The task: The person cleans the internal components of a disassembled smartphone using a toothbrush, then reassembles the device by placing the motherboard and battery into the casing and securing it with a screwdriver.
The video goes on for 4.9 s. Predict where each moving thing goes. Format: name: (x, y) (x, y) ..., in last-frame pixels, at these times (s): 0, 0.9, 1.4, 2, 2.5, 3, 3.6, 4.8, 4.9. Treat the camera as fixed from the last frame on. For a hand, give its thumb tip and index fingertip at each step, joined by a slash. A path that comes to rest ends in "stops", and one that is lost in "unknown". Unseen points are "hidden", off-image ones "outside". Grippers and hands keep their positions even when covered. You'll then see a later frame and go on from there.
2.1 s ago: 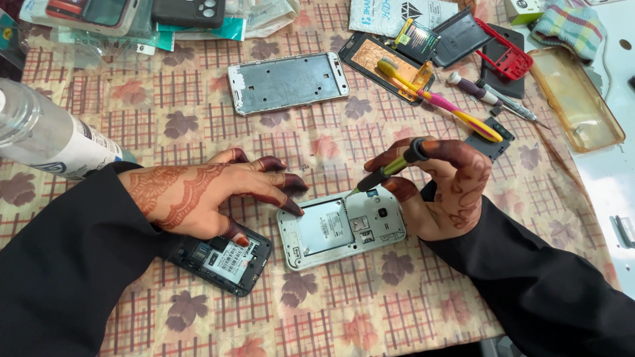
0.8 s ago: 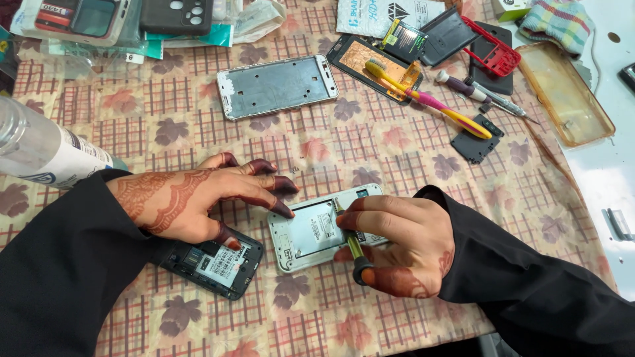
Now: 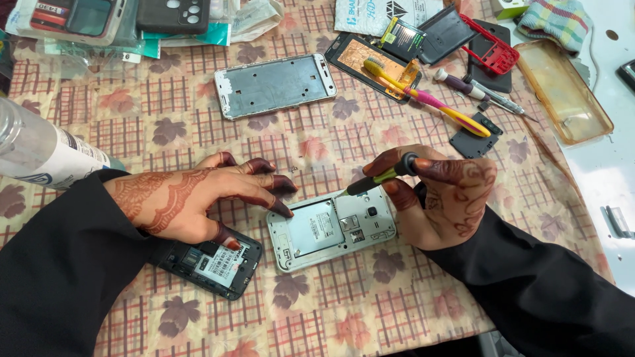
green and black screwdriver: (377, 178) (377, 163) (360, 151) (357, 152) (357, 147) (359, 145) (384, 148) (387, 154) (386, 154)
white smartphone with open back: (331, 226) (331, 226) (317, 220) (319, 219) (315, 221) stops
left hand: (233, 246)/(281, 206) (233, 249)/(286, 210) (237, 256)/(280, 221) (233, 253)/(281, 220) (247, 243)/(248, 215) (275, 282)/(249, 219) (279, 281)/(262, 212) (265, 274)/(261, 187) (274, 273)/(283, 181)
right hand: (388, 187)/(384, 170) (371, 188)/(431, 128) (383, 161)/(427, 143) (379, 163)/(411, 147) (388, 151)/(423, 139) (392, 146)/(426, 135) (421, 122)/(439, 102) (419, 130)/(430, 105) (422, 130)/(429, 104)

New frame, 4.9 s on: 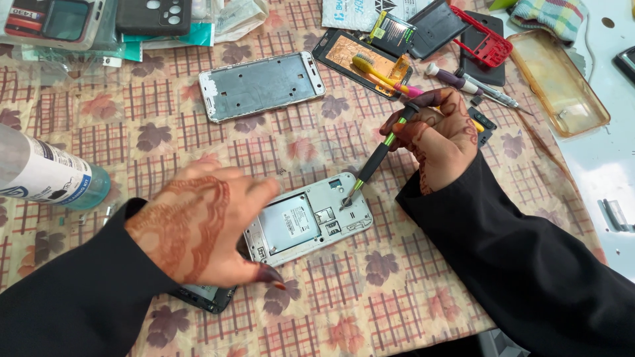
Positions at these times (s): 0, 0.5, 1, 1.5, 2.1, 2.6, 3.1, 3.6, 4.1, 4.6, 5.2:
green and black screwdriver: (380, 153) (382, 153) (381, 153) (381, 153) (387, 156) (388, 155) (388, 158) (380, 188) (375, 202) (372, 179) (370, 188)
left hand: (267, 278)/(275, 183) (295, 306)/(325, 214) (298, 304)/(326, 213) (305, 302)/(332, 212) (306, 297)/(325, 216) (302, 289)/(331, 213) (305, 287)/(327, 215) (299, 281)/(332, 212) (297, 279)/(334, 210) (297, 276)/(329, 214) (303, 289)/(331, 217)
right hand: (416, 128)/(422, 101) (415, 127)/(428, 100) (414, 126)/(426, 101) (410, 126)/(426, 102) (408, 140)/(447, 114) (409, 141)/(451, 107) (406, 145)/(437, 125) (378, 197)/(404, 162) (362, 218)/(398, 190) (360, 194)/(400, 151) (358, 203)/(398, 160)

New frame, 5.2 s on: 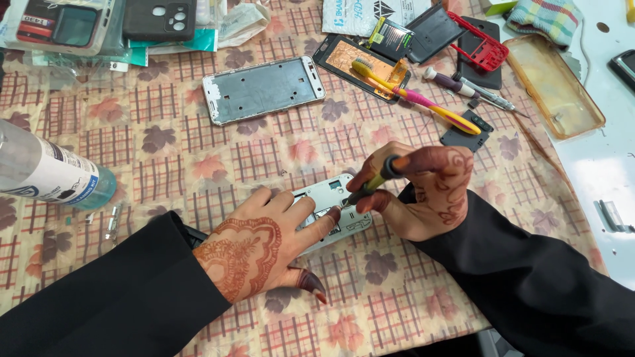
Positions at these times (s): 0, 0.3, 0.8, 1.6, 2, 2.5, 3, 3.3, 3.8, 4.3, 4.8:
green and black screwdriver: (370, 185) (363, 195) (366, 185) (373, 205) (366, 201) (364, 194) (370, 175) (369, 177) (377, 173) stops
left hand: (304, 286)/(332, 215) (303, 286)/(331, 218) (302, 286)/(332, 214) (300, 285)/(333, 212) (318, 283)/(331, 210) (317, 283)/(333, 209) (316, 281)/(332, 208) (314, 281)/(331, 207) stops
right hand: (359, 201)/(396, 158) (354, 220)/(389, 178) (355, 205)/(387, 151) (342, 231)/(381, 177) (348, 222)/(383, 188) (364, 219)/(398, 183) (375, 192)/(397, 146) (372, 190)/(399, 155) (377, 184)/(413, 151) (378, 186)/(414, 151) (376, 190)/(410, 152)

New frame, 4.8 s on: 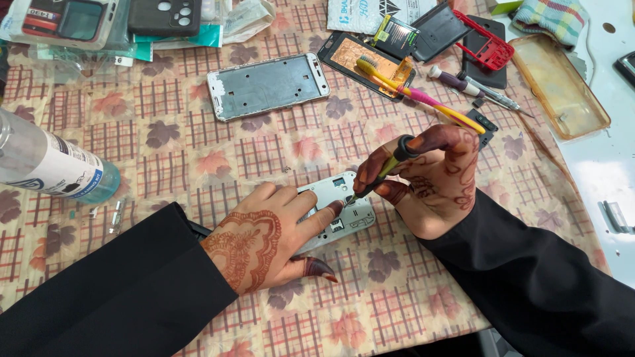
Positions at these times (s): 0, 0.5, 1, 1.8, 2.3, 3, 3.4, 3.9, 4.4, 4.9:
green and black screwdriver: (380, 173) (383, 172) (367, 192) (361, 196) (363, 219) (363, 228) stops
left hand: (313, 274)/(335, 206) (313, 272)/(334, 204) (318, 273)/(307, 187) (321, 274)/(311, 188) stops
right hand: (379, 188)/(414, 150) (383, 185)/(421, 147) (366, 207)/(403, 159) (361, 210)/(398, 164) (361, 225)/(366, 206) (368, 240)/(385, 220) (369, 238)/(383, 226) (370, 246)/(381, 231) (372, 242)/(386, 222) (370, 238)/(389, 218)

